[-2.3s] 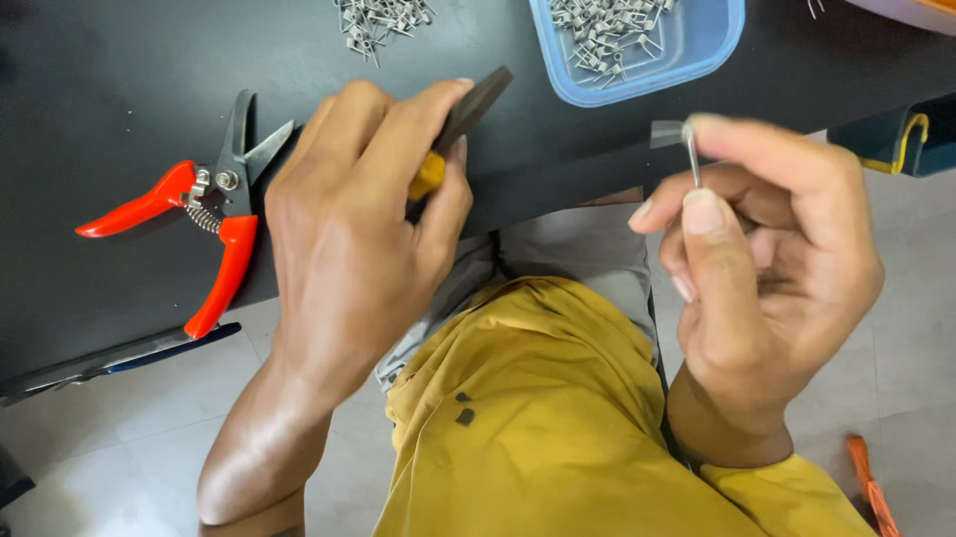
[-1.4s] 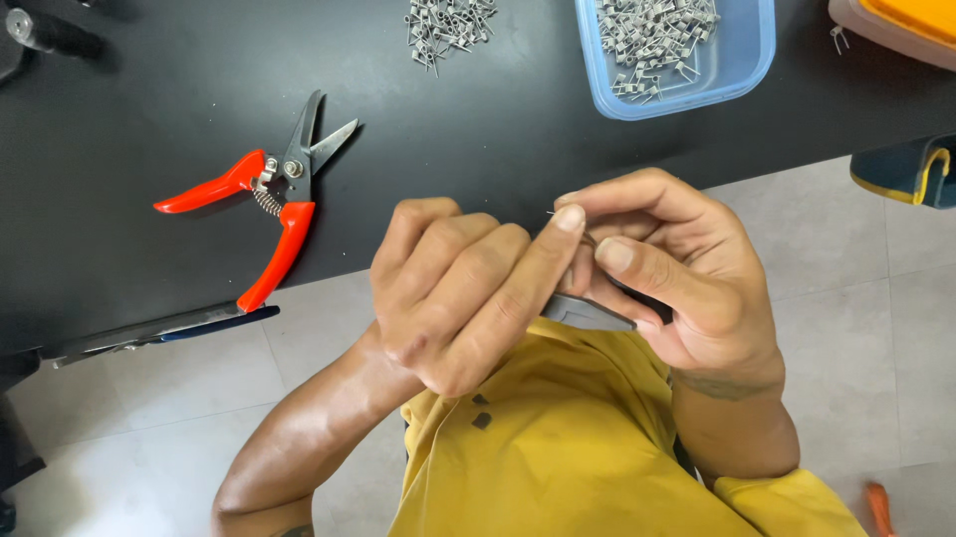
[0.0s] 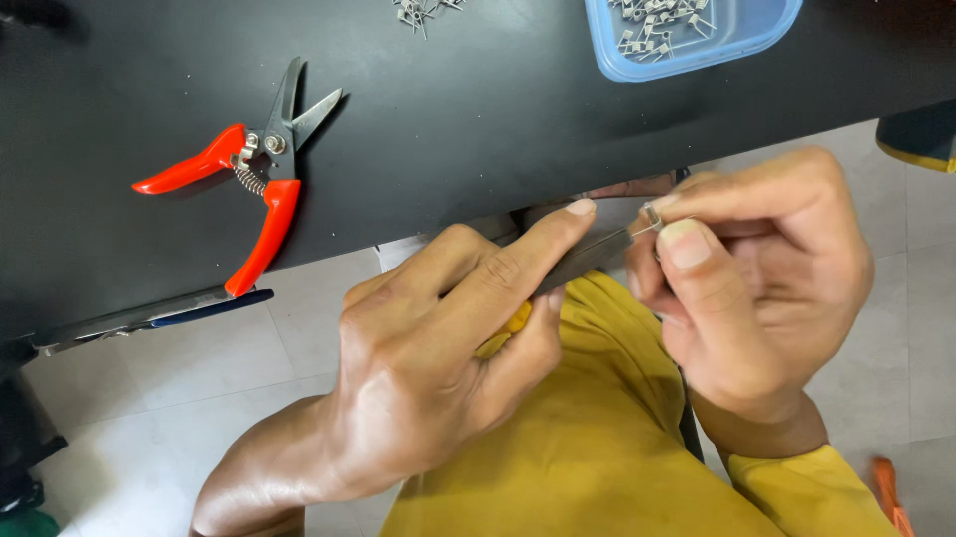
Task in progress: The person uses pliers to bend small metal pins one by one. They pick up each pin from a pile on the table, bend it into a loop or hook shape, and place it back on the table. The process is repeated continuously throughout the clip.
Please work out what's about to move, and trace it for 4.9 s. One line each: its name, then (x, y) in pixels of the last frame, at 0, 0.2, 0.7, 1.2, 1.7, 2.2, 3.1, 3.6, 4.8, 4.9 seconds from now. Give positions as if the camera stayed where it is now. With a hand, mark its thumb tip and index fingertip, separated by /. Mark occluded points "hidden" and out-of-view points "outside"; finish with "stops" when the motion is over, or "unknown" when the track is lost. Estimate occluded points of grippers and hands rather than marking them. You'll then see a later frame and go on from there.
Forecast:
yellow-handled pliers: (541, 286) (545, 291) (541, 279) (565, 286) (557, 277) (554, 293) outside (395, 54) (359, 162) (368, 135)
small black-handled screwdriver: (659, 251) (680, 277) (669, 252) (680, 279) (678, 224) (718, 255) (657, 163) (645, 185) (478, 238) (509, 232)
pile of metal spring pins: (424, 10) (424, 10) (424, 10) (424, 10) (424, 10) (424, 10) outside (459, 84) (445, 87) (445, 87)
small metal spring pin: (653, 222) (664, 250) (664, 221) (672, 251) (669, 228) (717, 233) hidden hidden hidden hidden
left hand: (534, 274)/(566, 218) (545, 278)/(582, 230) (503, 268)/(567, 218) (510, 268)/(593, 228) (491, 265)/(575, 207) (482, 287)/(585, 232) outside (408, 108)/(428, 75) (368, 160)/(376, 136) (380, 134)/(391, 103)
right hand: (679, 227)/(685, 215) (692, 244)/(677, 254) (695, 234)/(698, 221) (701, 245)/(688, 248) (696, 221)/(694, 219) (759, 232)/(748, 236) (674, 166)/(649, 126) (662, 191)/(628, 161) (491, 232)/(465, 107) (519, 223)/(490, 131)

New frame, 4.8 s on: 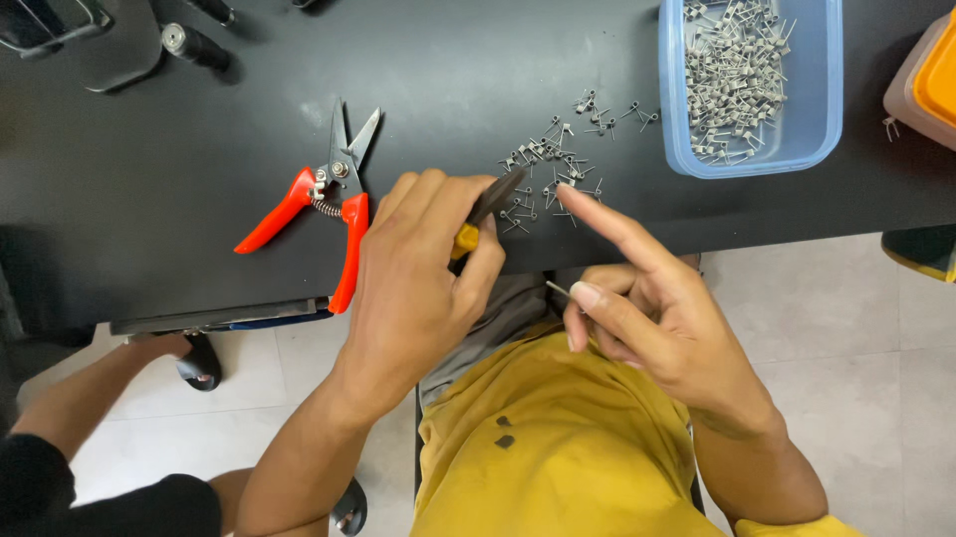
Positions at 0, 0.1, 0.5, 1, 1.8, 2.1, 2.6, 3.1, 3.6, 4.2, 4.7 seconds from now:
yellow-handled pliers: (476, 219) (491, 200) (658, 114) (518, 135) (512, 264) (538, 288) (538, 292) (580, 305) (598, 334) (599, 338) (625, 336)
small black-handled screwdriver: (565, 292) (591, 290) (658, 310) (681, 309) (571, 262) (568, 260) (648, 248) (675, 278) (690, 291) (684, 308) (697, 330)
small metal spring pin: hidden hidden hidden hidden hidden (555, 246) (637, 238) (658, 264) (679, 282) (679, 302) (695, 307)
left hand: (484, 219)/(494, 201) (501, 201)/(515, 179) (631, 145)/(641, 119) (533, 142)/(540, 147) (510, 255)/(515, 243) (532, 258)/(541, 264) (547, 298)/(563, 245) (562, 310)/(599, 261) (583, 332)/(619, 281) (592, 338)/(620, 288) (580, 318)/(648, 286)
right hand: (581, 289)/(564, 187) (604, 285)/(581, 208) (664, 292)/(642, 225) (693, 301)/(657, 250) (585, 271)/(554, 241) (579, 275)/(562, 243) (645, 242)/(656, 235) (662, 265)/(685, 262) (694, 287)/(691, 274) (699, 314)/(693, 298) (721, 317)/(717, 307)

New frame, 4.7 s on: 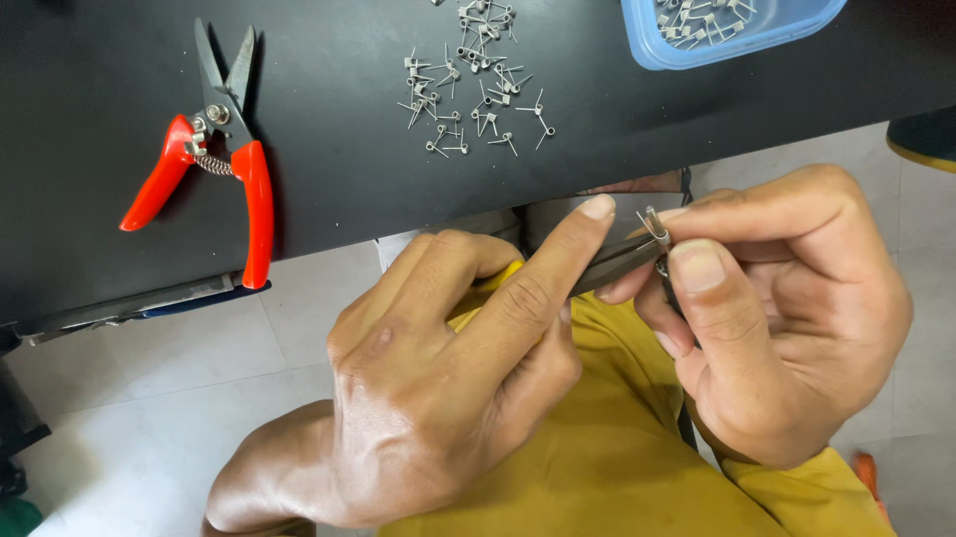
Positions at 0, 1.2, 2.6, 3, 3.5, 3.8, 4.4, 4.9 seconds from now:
yellow-handled pliers: (568, 283) (564, 293) (431, 298) (484, 253) (517, 271) (515, 294) (521, 283) (547, 289)
small black-handled screwdriver: (663, 265) (689, 249) (559, 278) (619, 201) (620, 214) (619, 238) (637, 251) (645, 278)
small metal spring pin: (660, 236) (679, 254) hidden hidden hidden hidden hidden hidden
small metal spring pin: hidden hidden (525, 267) (596, 188) (606, 205) (615, 232) (629, 220) (635, 249)
left hand: (515, 265)/(590, 215) (476, 282)/(596, 234) (495, 259)/(490, 261) (511, 246)/(500, 168) (500, 265)/(533, 201) (496, 272)/(531, 225) (502, 276)/(540, 223) (515, 271)/(568, 228)
right hand: (692, 246)/(690, 232) (715, 248)/(720, 241) (577, 285)/(525, 240) (611, 189)/(627, 171) (621, 219)/(626, 190) (639, 235)/(643, 219) (659, 233)/(657, 216) (663, 248)/(650, 241)

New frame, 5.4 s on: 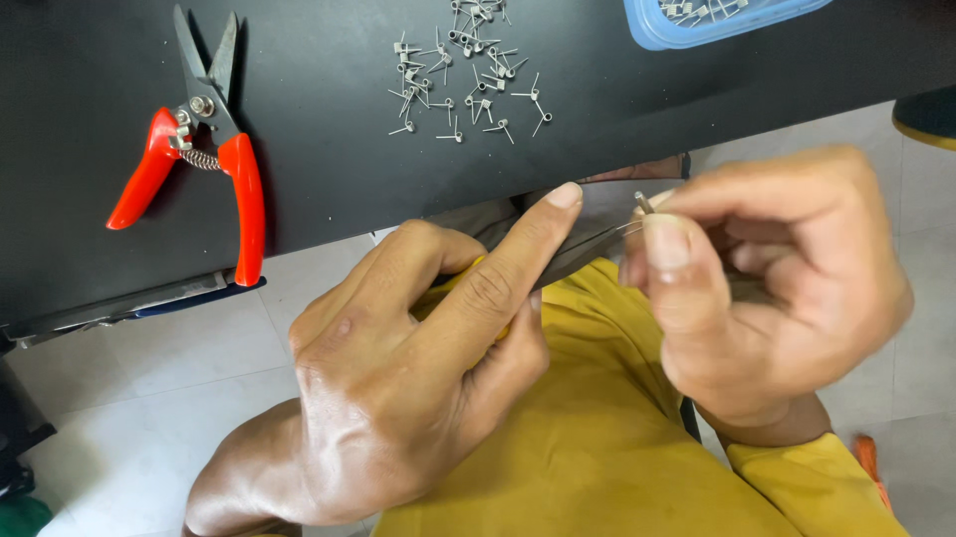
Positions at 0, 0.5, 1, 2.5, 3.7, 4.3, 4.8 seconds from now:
yellow-handled pliers: (538, 274) (483, 226) (486, 145) (527, 249) (537, 274) (580, 284) (568, 279)
small black-handled screwdriver: (647, 213) (689, 165) (627, 145) (648, 200) (670, 240) (679, 274) (687, 251)
small metal spring pin: (639, 219) (680, 174) hidden hidden hidden hidden hidden
small metal spring pin: hidden hidden hidden (626, 186) (662, 207) (671, 241) (680, 226)
left hand: (493, 254)/(555, 204) (501, 209)/(514, 157) (470, 154)/(495, 124) (517, 247)/(553, 179) (522, 262)/(561, 209) (535, 257)/(607, 218) (521, 251)/(589, 205)
right hand: (668, 210)/(656, 217) (716, 163)/(716, 177) (642, 156)/(611, 113) (634, 184)/(662, 169) (701, 230)/(682, 202) (701, 241)/(697, 232) (706, 212)/(710, 214)

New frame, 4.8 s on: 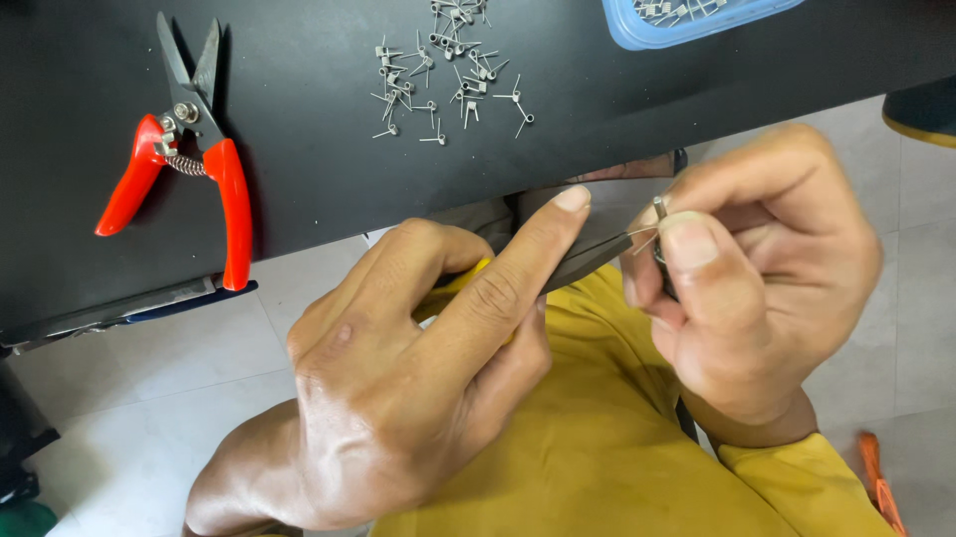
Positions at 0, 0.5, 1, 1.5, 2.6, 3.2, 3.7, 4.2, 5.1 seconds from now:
yellow-handled pliers: (544, 280) (518, 258) (521, 135) (512, 203) (549, 275) (550, 273) (589, 276) (573, 267) (411, 145)
small black-handled screwdriver: (662, 251) (671, 192) (672, 131) (626, 216) (676, 215) (693, 246) (690, 266) (689, 223) (667, 116)
small metal spring pin: (654, 227) (660, 199) hidden hidden hidden hidden hidden hidden hidden
small metal spring pin: hidden hidden hidden (596, 203) (664, 206) (685, 212) (681, 238) (680, 219) hidden
left hand: (498, 253)/(561, 207) (484, 244)/(542, 189) (485, 133)/(518, 118) (583, 190)/(575, 183) (554, 265)/(589, 208) (537, 266)/(575, 205) (536, 252)/(617, 209) (514, 242)/(596, 191) (444, 132)/(410, 125)
right hand: (678, 212)/(685, 214) (695, 189)/(696, 203) (687, 138)/(672, 75) (595, 210)/(633, 196) (680, 211)/(686, 193) (729, 229)/(711, 209) (711, 239)/(703, 227) (715, 210)/(713, 205) (681, 121)/(671, 48)

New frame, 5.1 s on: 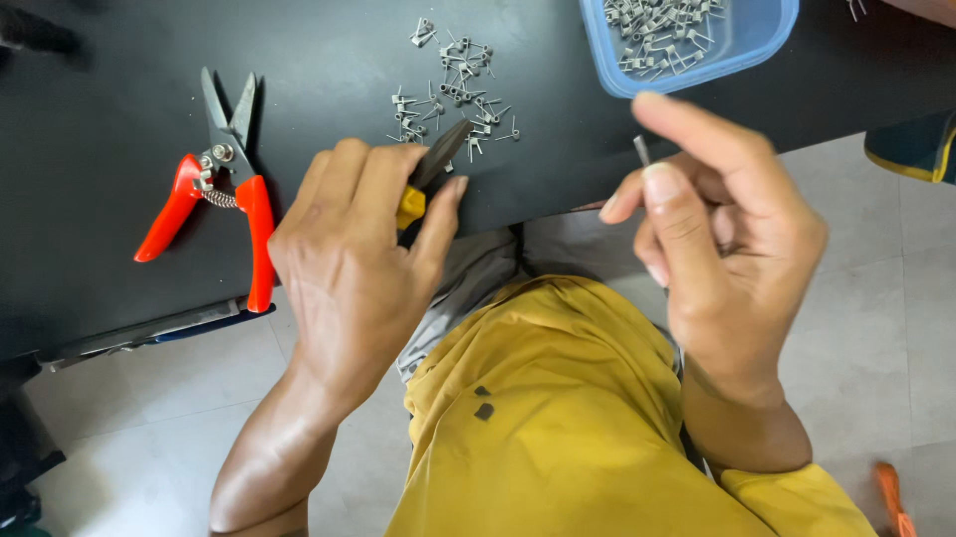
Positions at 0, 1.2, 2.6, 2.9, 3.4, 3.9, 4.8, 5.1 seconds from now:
yellow-handled pliers: (421, 185) (498, 279) (532, 302) (546, 304) (536, 298) (529, 308) (435, 207) (452, 228)
small black-handled screwdriver: (647, 163) (596, 240) (622, 281) (631, 292) (636, 276) (652, 266) (548, 201) (561, 224)
small metal spring pin: hidden (574, 228) (615, 257) (621, 263) (624, 258) (644, 275) hidden hidden
small metal spring pin: hidden (407, 163) (407, 163) (407, 163) (407, 163) (407, 163) (510, 185) (540, 216)
left hand: (450, 174)/(421, 167) (494, 272)/(519, 213) (510, 278)/(551, 239) (509, 283)/(563, 246) (494, 277)/(552, 239) (503, 290)/(559, 252) (489, 186)/(489, 205) (523, 219)/(517, 231)
right hand: (657, 168)/(649, 105) (590, 228)/(603, 221) (644, 262)/(639, 254) (642, 257)/(640, 253) (643, 244)/(650, 243) (675, 263)/(675, 263) (559, 208)/(526, 162) (571, 227)/(549, 196)

